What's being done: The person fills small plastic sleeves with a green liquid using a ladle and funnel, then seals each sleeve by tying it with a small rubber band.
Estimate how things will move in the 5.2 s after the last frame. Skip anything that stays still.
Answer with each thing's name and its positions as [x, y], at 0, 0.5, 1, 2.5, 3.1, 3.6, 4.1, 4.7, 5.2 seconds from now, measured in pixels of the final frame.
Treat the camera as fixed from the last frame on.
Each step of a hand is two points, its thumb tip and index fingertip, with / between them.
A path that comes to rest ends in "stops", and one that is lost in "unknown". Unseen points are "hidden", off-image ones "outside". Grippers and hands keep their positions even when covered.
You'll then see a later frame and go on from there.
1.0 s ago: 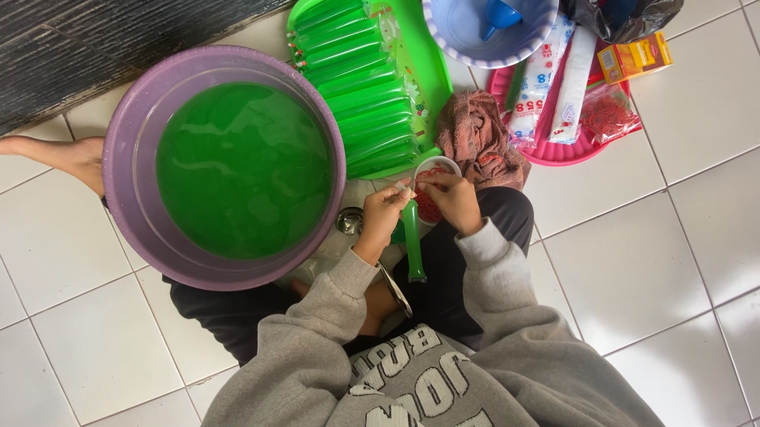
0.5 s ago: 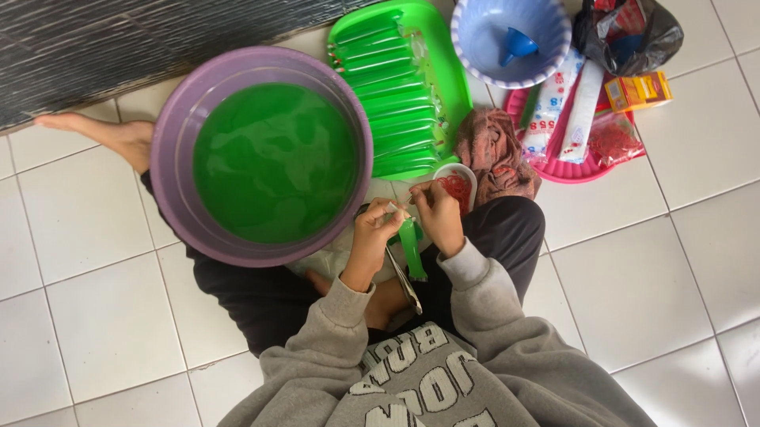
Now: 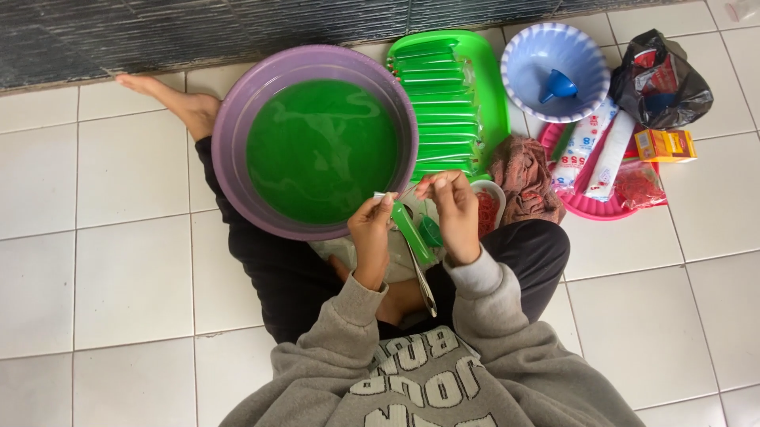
plastic sleeve filled with green liquid: [410, 231] [418, 243] [421, 259] [432, 263] [394, 251] [398, 273] [392, 290] [375, 253] [367, 235]
small red rubber band: [417, 186] [411, 211] [403, 242] [409, 262] [406, 257] [409, 236] hidden hidden [369, 220]
left hand: [388, 197]/[389, 200] [429, 239]/[422, 242] [411, 221]/[408, 230] [421, 233]/[419, 245] [404, 224]/[407, 237] [402, 225]/[405, 237] [396, 246]/[391, 257] [374, 216]/[380, 219] [352, 192]/[356, 198]
right hand: [441, 178]/[432, 179] [399, 246]/[405, 267] [409, 282]/[403, 270] [396, 297]/[392, 323] [419, 299]/[415, 315] [438, 230]/[434, 250] [407, 221]/[402, 239] [381, 242]/[374, 249] [389, 246]/[380, 256]

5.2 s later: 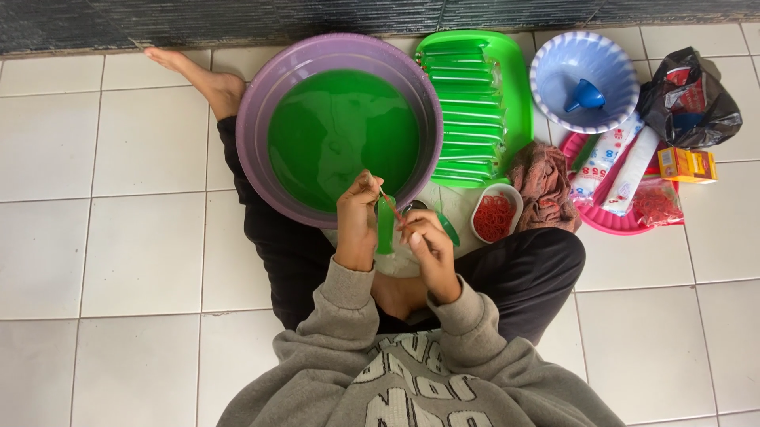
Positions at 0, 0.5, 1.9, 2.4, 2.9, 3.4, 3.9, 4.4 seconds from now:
plastic sleeve filled with green liquid: [385, 222] [384, 210] [395, 219] [425, 193] [418, 195] [419, 205] [431, 200] [434, 208]
left hand: [374, 178]/[377, 185] [385, 187]/[385, 191] [409, 207]/[403, 205] [408, 188]/[410, 191] [410, 198]/[424, 203] [389, 205]/[380, 198] [386, 209]/[380, 199] [399, 197]/[395, 204]
right hand: [413, 232]/[401, 242] [424, 207]/[408, 189] [406, 211]/[404, 195] [433, 195]/[443, 181] [423, 185]/[447, 150] [393, 207]/[424, 156] [402, 206]/[393, 194] [406, 199]/[422, 216]

